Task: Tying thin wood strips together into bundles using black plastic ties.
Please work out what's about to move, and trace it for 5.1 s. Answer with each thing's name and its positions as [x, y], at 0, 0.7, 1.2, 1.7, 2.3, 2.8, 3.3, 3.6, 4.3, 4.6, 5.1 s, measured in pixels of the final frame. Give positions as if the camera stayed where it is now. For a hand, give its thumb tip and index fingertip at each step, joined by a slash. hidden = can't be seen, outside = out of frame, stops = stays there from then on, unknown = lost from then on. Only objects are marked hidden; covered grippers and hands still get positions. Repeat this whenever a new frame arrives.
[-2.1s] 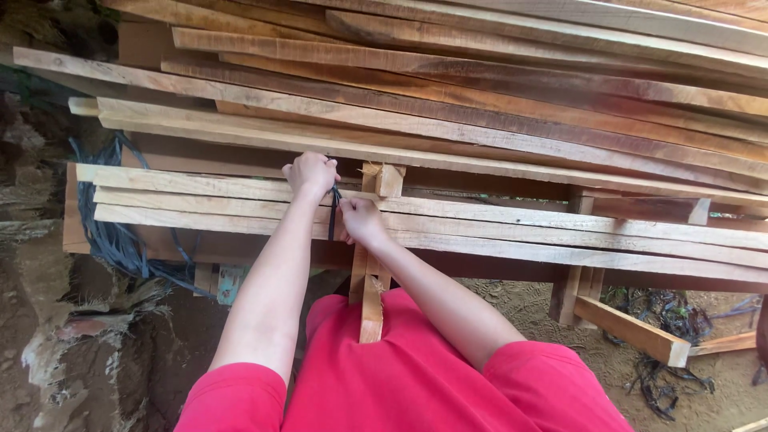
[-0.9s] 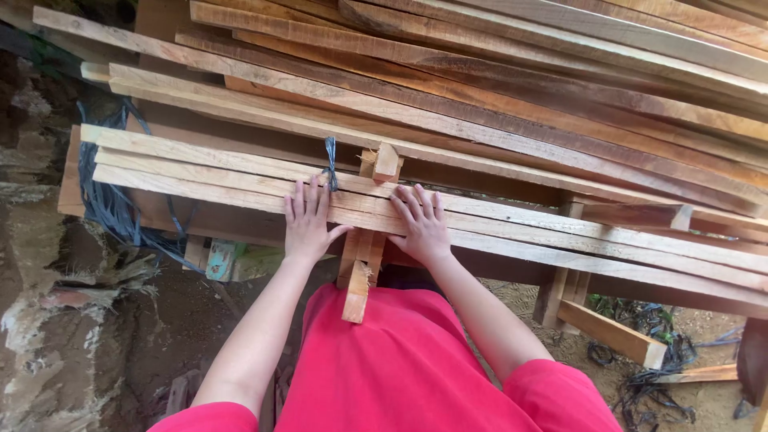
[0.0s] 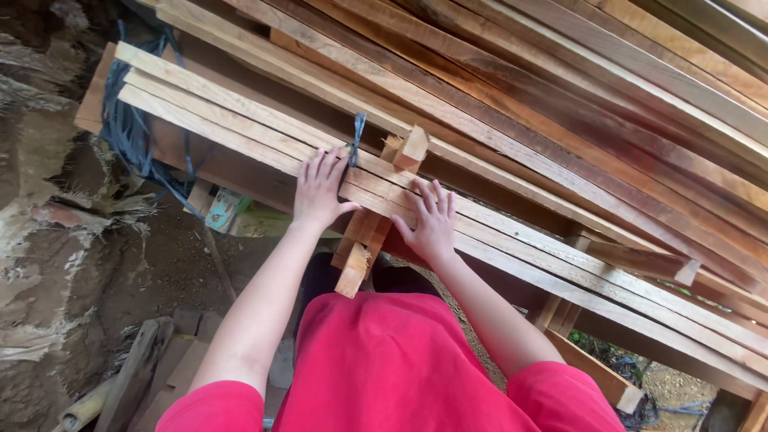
black plastic tie: hidden hidden [178, 139] [187, 144] [177, 147] [177, 159] [246, 172] [341, 183] [469, 247] [494, 282] [474, 289]
left hand: [360, 212]/[347, 155] [193, 155]/[183, 145] [180, 151]/[177, 151] [186, 153]/[185, 154] [178, 157]/[181, 159] [180, 171]/[184, 170] [244, 217]/[250, 220] [308, 159]/[323, 165] [463, 204]/[460, 207] [493, 259]/[487, 261] [501, 240]/[494, 228]
right hand: [391, 219]/[404, 192] [243, 164]/[252, 149] [205, 160]/[226, 159] [200, 150]/[209, 159] [203, 152]/[216, 164] [177, 148]/[201, 158] [242, 164]/[240, 164] [339, 160]/[327, 155] [485, 267]/[466, 261] [491, 295]/[489, 278] [476, 302]/[466, 304]

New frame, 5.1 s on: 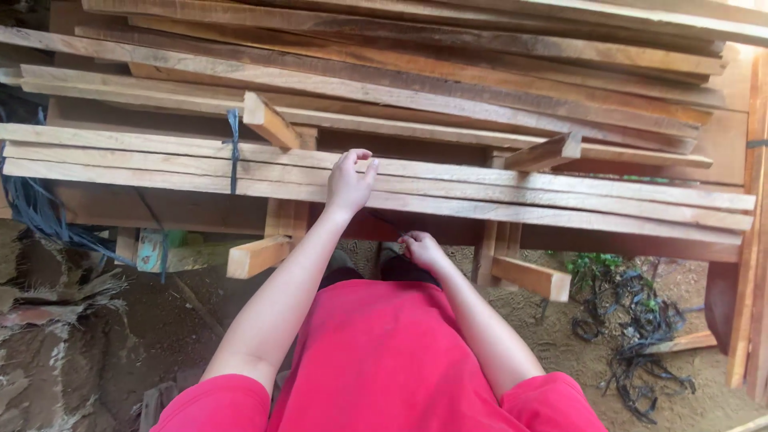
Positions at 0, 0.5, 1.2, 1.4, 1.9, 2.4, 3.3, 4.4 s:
black plastic tie: [386, 223] [422, 224] [421, 174] [420, 161] [449, 135] [458, 167] [451, 158] [452, 171]
left hand: [376, 164]/[369, 156] [412, 152]/[401, 161] [413, 161]/[409, 169] [426, 140]/[421, 150] [459, 131]/[464, 139] [459, 164]/[464, 164] [445, 158]/[441, 160] [446, 155]/[444, 161]
right hand: [405, 239]/[399, 244] [424, 213]/[416, 221] [406, 218]/[406, 232] [411, 227]/[410, 241] [444, 216]/[450, 225] [461, 167]/[454, 157] [462, 153]/[470, 167] [460, 162]/[456, 175]

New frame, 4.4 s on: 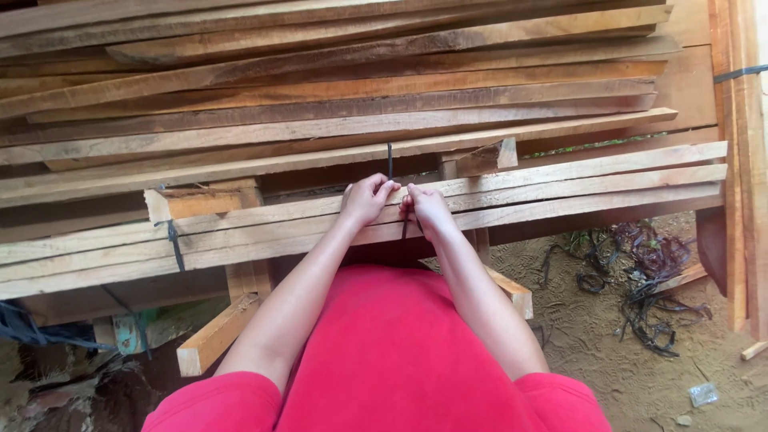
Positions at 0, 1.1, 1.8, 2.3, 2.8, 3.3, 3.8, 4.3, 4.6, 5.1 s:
black plastic tie: [402, 198] [390, 176] [398, 174] [394, 177] [396, 177] [387, 175] [397, 177] [391, 188] [402, 173] [390, 182]
left hand: [391, 185]/[392, 190] [384, 162]/[391, 173] [395, 169]/[398, 170] [388, 164]/[391, 170] [392, 167]/[399, 174] [387, 154]/[392, 162] [389, 189]/[397, 184] [388, 174]/[388, 182] stops
right hand: [409, 185]/[408, 200] [393, 184]/[388, 185] [391, 187]/[385, 187] [392, 184]/[385, 182] [394, 182]/[389, 184] [387, 193]/[382, 185] [392, 181]/[390, 177] [392, 195]/[388, 194] [405, 146]/[404, 148] [393, 189]/[398, 186]

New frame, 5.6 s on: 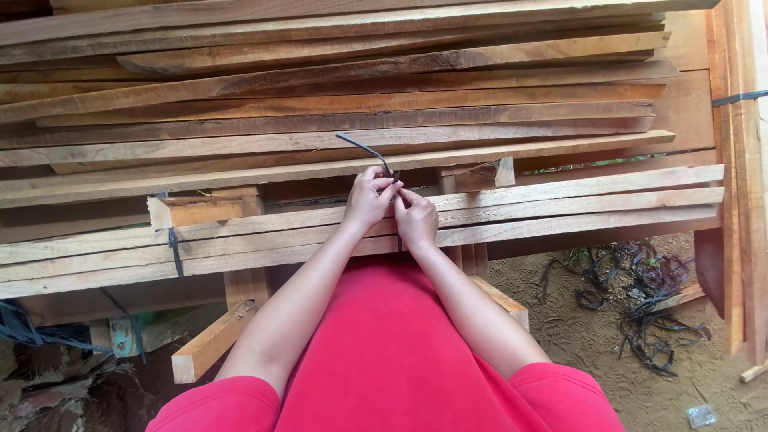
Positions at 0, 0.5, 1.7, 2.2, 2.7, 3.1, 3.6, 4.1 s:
black plastic tie: [396, 184] [395, 184] [393, 195] [389, 200] [390, 190] [388, 194] [390, 196] [389, 185]
left hand: [398, 186]/[398, 184] [398, 172]/[389, 175] [391, 192]/[388, 193] [392, 191]/[389, 193] [387, 182]/[391, 188] [387, 182]/[387, 184] [387, 168]/[391, 175] [384, 170]/[389, 178]
right hand: [399, 199]/[397, 193] [397, 192]/[397, 201] [396, 203]/[395, 202] [393, 213]/[388, 207] [393, 194]/[386, 198] [388, 217]/[390, 225] [387, 219]/[391, 226] [391, 181]/[386, 192]

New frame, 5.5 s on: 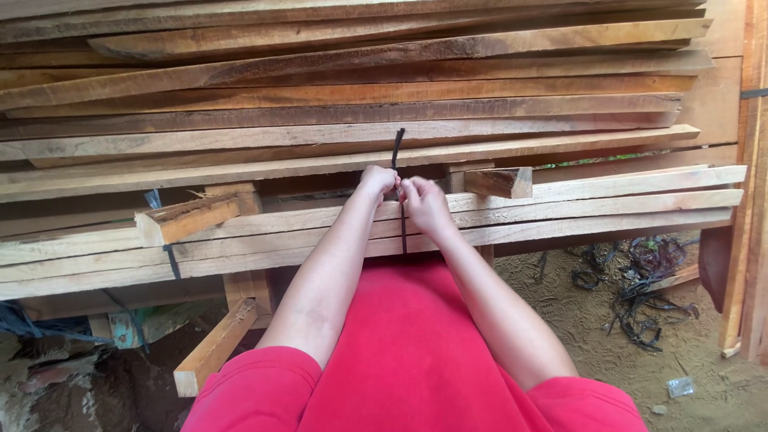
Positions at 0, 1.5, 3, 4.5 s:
left hand: [391, 175]/[394, 180] [395, 190]/[396, 196] [393, 199]/[400, 190] [397, 191]/[396, 190]
right hand: [404, 182]/[403, 202] [392, 203]/[389, 200] [395, 195]/[398, 194] [394, 203]/[403, 203]

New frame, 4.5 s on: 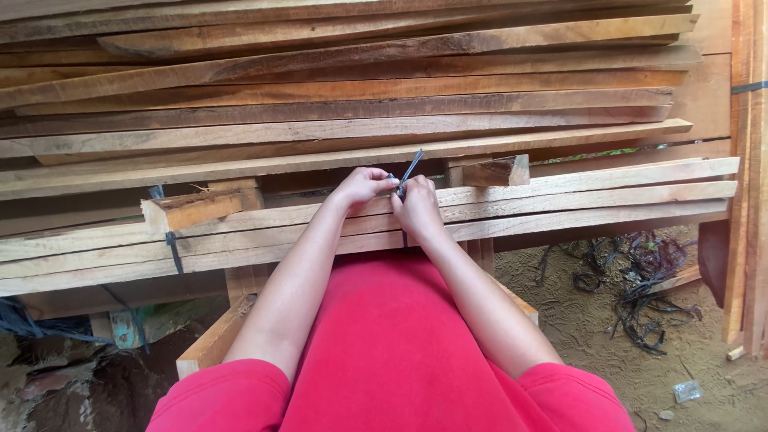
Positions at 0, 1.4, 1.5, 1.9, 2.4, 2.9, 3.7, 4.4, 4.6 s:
bundle of pale wood strips: [342, 228] [342, 228] [342, 228] [342, 228] [342, 228] [337, 227] [325, 237] [312, 289] [312, 292]
black plastic tie: [172, 242] [172, 242] [172, 242] [172, 242] [172, 242] [167, 239] [156, 242] [145, 320] [147, 326]
black plastic tie: [400, 187] [397, 187] [397, 186] [396, 189] [398, 187] [403, 215] [402, 230] hidden hidden
left hand: [396, 186]/[396, 185] [401, 179]/[397, 182] [402, 173]/[400, 181] [398, 171]/[398, 177] [396, 167]/[394, 178] [312, 188]/[307, 188] [303, 201]/[304, 205] [319, 284]/[301, 261] [320, 296]/[302, 269]
right hand: [394, 197]/[402, 198] [392, 202]/[403, 209] [393, 198]/[401, 209] [395, 205]/[402, 215] [393, 200]/[405, 208] [378, 178]/[397, 175] [364, 206]/[390, 204] [374, 279]/[389, 239] [381, 285]/[388, 246]

